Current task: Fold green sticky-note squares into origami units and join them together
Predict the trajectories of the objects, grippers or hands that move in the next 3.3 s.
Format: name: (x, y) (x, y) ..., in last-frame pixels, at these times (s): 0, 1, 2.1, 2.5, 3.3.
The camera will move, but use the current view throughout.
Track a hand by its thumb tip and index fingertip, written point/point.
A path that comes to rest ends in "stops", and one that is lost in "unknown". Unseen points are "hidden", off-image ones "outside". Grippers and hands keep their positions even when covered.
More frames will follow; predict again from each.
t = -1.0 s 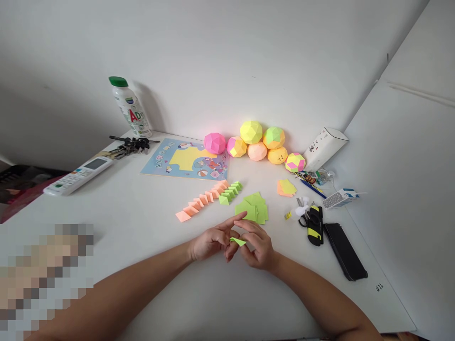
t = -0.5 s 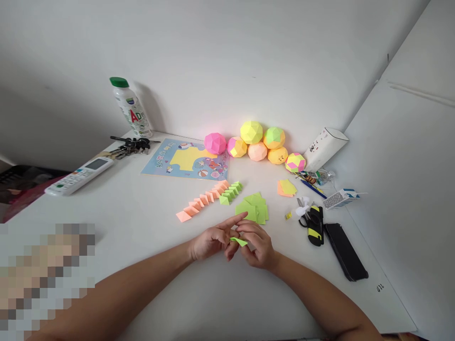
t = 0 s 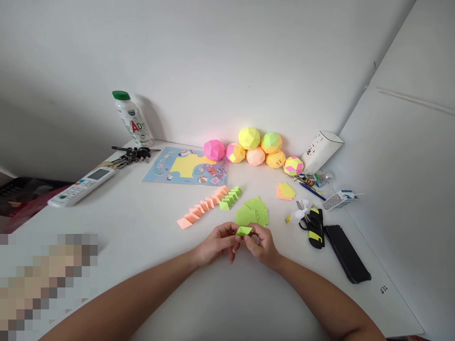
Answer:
folded green origami unit: (244, 231) (243, 231) (238, 226) (238, 226) (222, 209)
left hand: (240, 237)/(242, 235) (242, 226)/(237, 236) (235, 221)/(233, 236) (236, 220)/(233, 234) (243, 261)/(222, 258)
right hand: (245, 237)/(248, 241) (249, 229)/(242, 226) (242, 226)/(243, 228) (243, 227)/(243, 227) (226, 213)/(226, 214)

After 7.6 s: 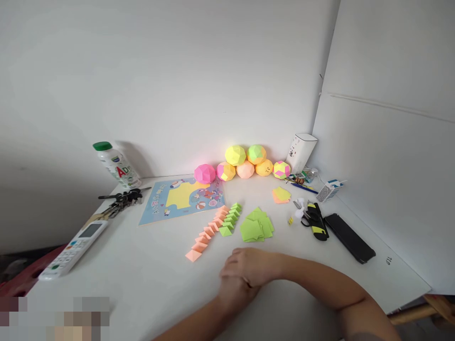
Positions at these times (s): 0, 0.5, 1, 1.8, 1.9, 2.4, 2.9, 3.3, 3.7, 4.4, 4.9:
green sticky-note square: (250, 230) (250, 228) (250, 229) (250, 228) (253, 233) (243, 242) stops
left hand: (254, 276)/(257, 272) (250, 266)/(253, 241) (247, 260)/(247, 236) (241, 246)/(239, 233) (243, 246)/(242, 235) (238, 236)/(239, 243) (239, 237)/(243, 246) (244, 240)/(244, 248) stops
right hand: (243, 282)/(226, 280) (251, 242)/(245, 232) (251, 235)/(246, 236) (258, 227)/(256, 232) (258, 226)/(258, 231) (255, 246)/(247, 235) (248, 243)/(249, 245) (248, 240)/(247, 229) (248, 240)/(247, 240) stops

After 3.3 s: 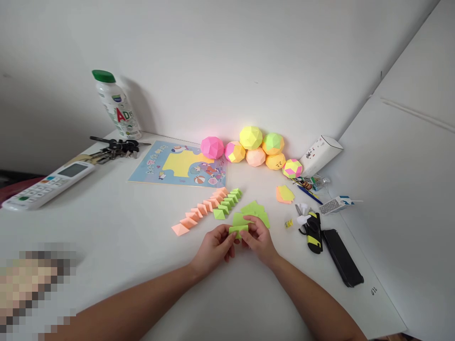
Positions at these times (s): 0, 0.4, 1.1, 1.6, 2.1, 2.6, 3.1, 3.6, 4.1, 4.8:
right hand: (243, 232)/(243, 220) (242, 232)/(241, 231) (242, 232)/(242, 233) (242, 232)/(242, 233) (243, 230)/(242, 233) (243, 230)/(243, 234) (244, 228)/(245, 235) stops

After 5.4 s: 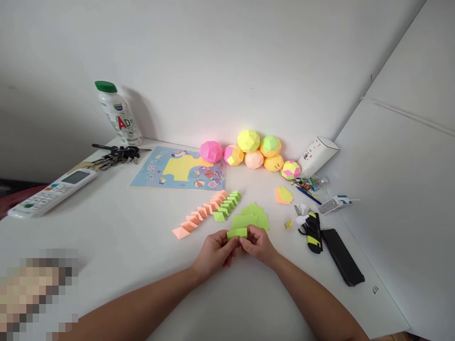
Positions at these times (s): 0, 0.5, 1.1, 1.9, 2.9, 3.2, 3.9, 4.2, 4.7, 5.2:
left hand: (240, 236)/(232, 248) (240, 238)/(233, 250) (239, 240)/(235, 248) (239, 238)/(233, 246) (234, 231)/(235, 233) (233, 227)/(233, 236) (234, 228)/(231, 237) (235, 230)/(237, 235) (239, 235)/(237, 241) (238, 232)/(235, 238)
right hand: (240, 241)/(242, 241) (240, 242)/(242, 244) (242, 241)/(244, 242) (244, 233)/(247, 238) (244, 231)/(240, 233) (243, 238)/(243, 219) (238, 244)/(233, 241) (240, 238)/(236, 239) (242, 235)/(241, 236) (243, 232)/(243, 223)

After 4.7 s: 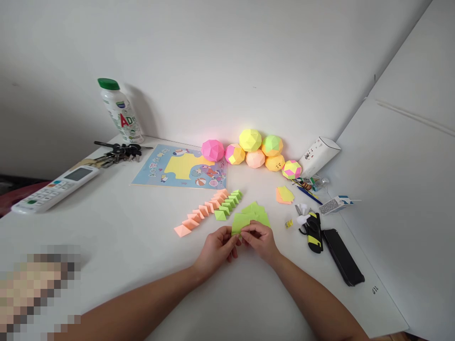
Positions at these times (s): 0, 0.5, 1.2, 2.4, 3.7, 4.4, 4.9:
right hand: (243, 234)/(242, 235) (244, 231)/(244, 222) (244, 230)/(246, 237) (243, 231)/(245, 239) (242, 232)/(248, 240) (242, 231)/(249, 240) (242, 236)/(243, 240)

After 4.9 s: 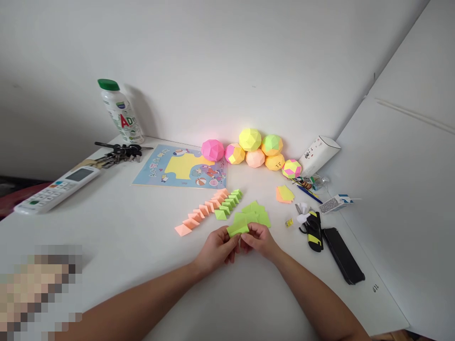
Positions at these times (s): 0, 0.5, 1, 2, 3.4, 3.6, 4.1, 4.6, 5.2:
green sticky-note square: (237, 228) (237, 229) (236, 229) (239, 230) (243, 232) (242, 235) (245, 232) (245, 234) (238, 233)
left hand: (242, 234)/(235, 242) (244, 234)/(236, 243) (243, 235)/(236, 241) (243, 238)/(236, 244) (237, 227)/(234, 237) (236, 227)/(235, 239) (236, 233)/(238, 230) (239, 235)/(241, 226) (234, 226)/(232, 239)

